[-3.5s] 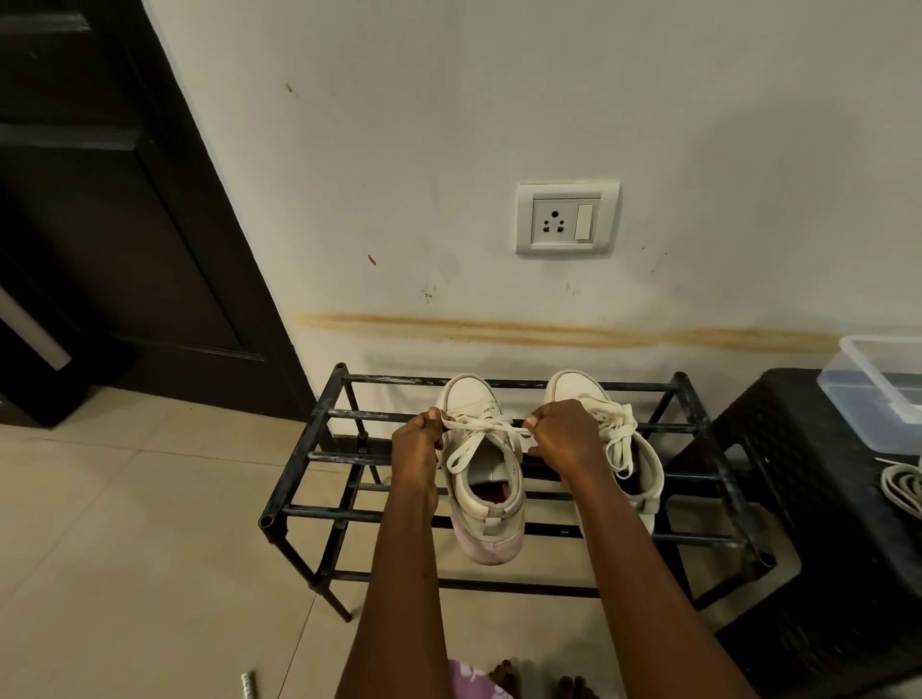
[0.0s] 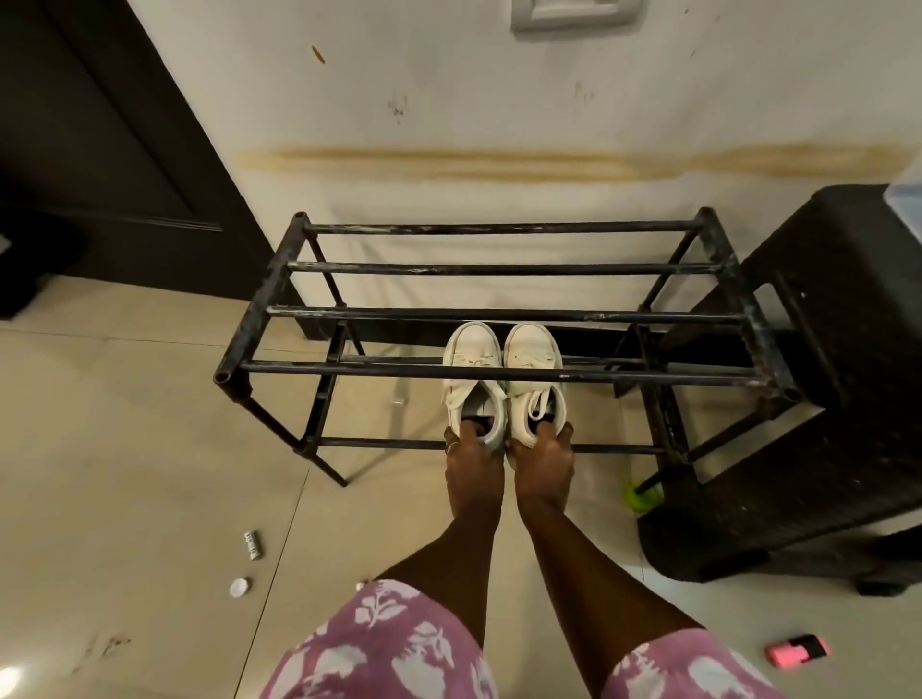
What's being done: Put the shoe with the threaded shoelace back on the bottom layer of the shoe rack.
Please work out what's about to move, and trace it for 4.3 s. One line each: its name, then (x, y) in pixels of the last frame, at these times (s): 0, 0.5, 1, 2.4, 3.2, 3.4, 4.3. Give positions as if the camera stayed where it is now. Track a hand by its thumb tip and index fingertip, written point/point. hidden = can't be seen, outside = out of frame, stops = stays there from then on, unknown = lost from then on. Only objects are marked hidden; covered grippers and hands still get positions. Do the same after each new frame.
small white printed tube: (252, 545) (252, 545) (246, 541) (573, 253) hidden hidden hidden
small white piece: (360, 585) (355, 589) (351, 593) (608, 279) hidden hidden hidden

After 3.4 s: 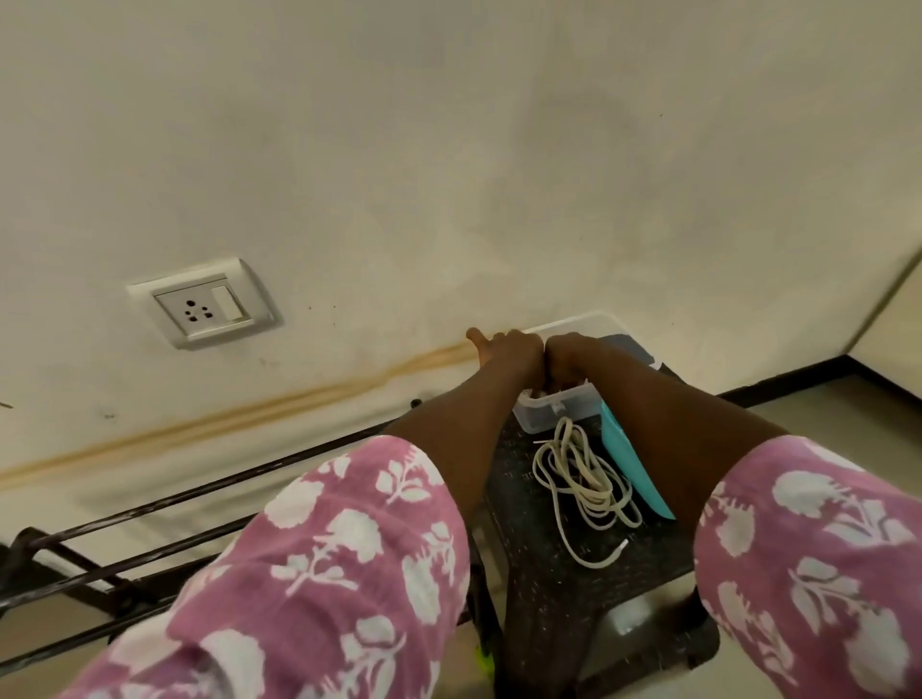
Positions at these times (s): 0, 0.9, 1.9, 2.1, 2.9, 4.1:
white bottle cap: outside outside outside outside (91, 689) hidden
left hand: (532, 378)/(527, 369) outside outside outside (41, 697)/(85, 657) (701, 451)/(709, 428)
right hand: (547, 389)/(553, 377) outside outside outside outside/(92, 656) (756, 414)/(735, 405)

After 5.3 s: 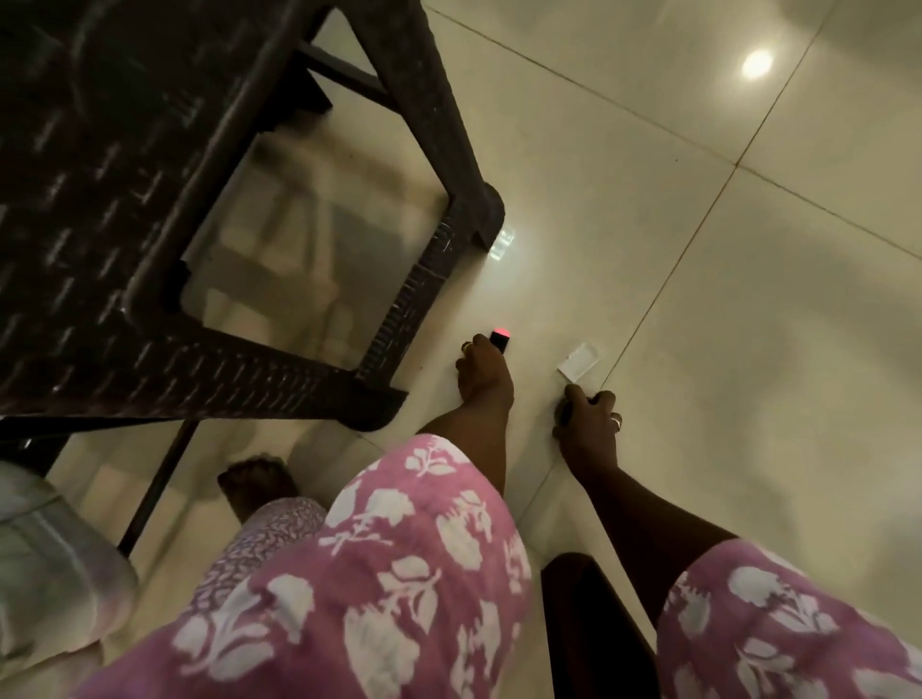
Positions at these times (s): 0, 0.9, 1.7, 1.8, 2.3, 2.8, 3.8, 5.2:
pink and black highlighter: (498, 340) (244, 232) hidden hidden hidden hidden hidden hidden
round black lid: (566, 411) (411, 290) hidden hidden hidden hidden hidden hidden
left hand: (485, 355)/(477, 343) (345, 300)/(298, 227) unknown
right hand: (567, 426)/(570, 391) (406, 357)/(428, 196) unknown

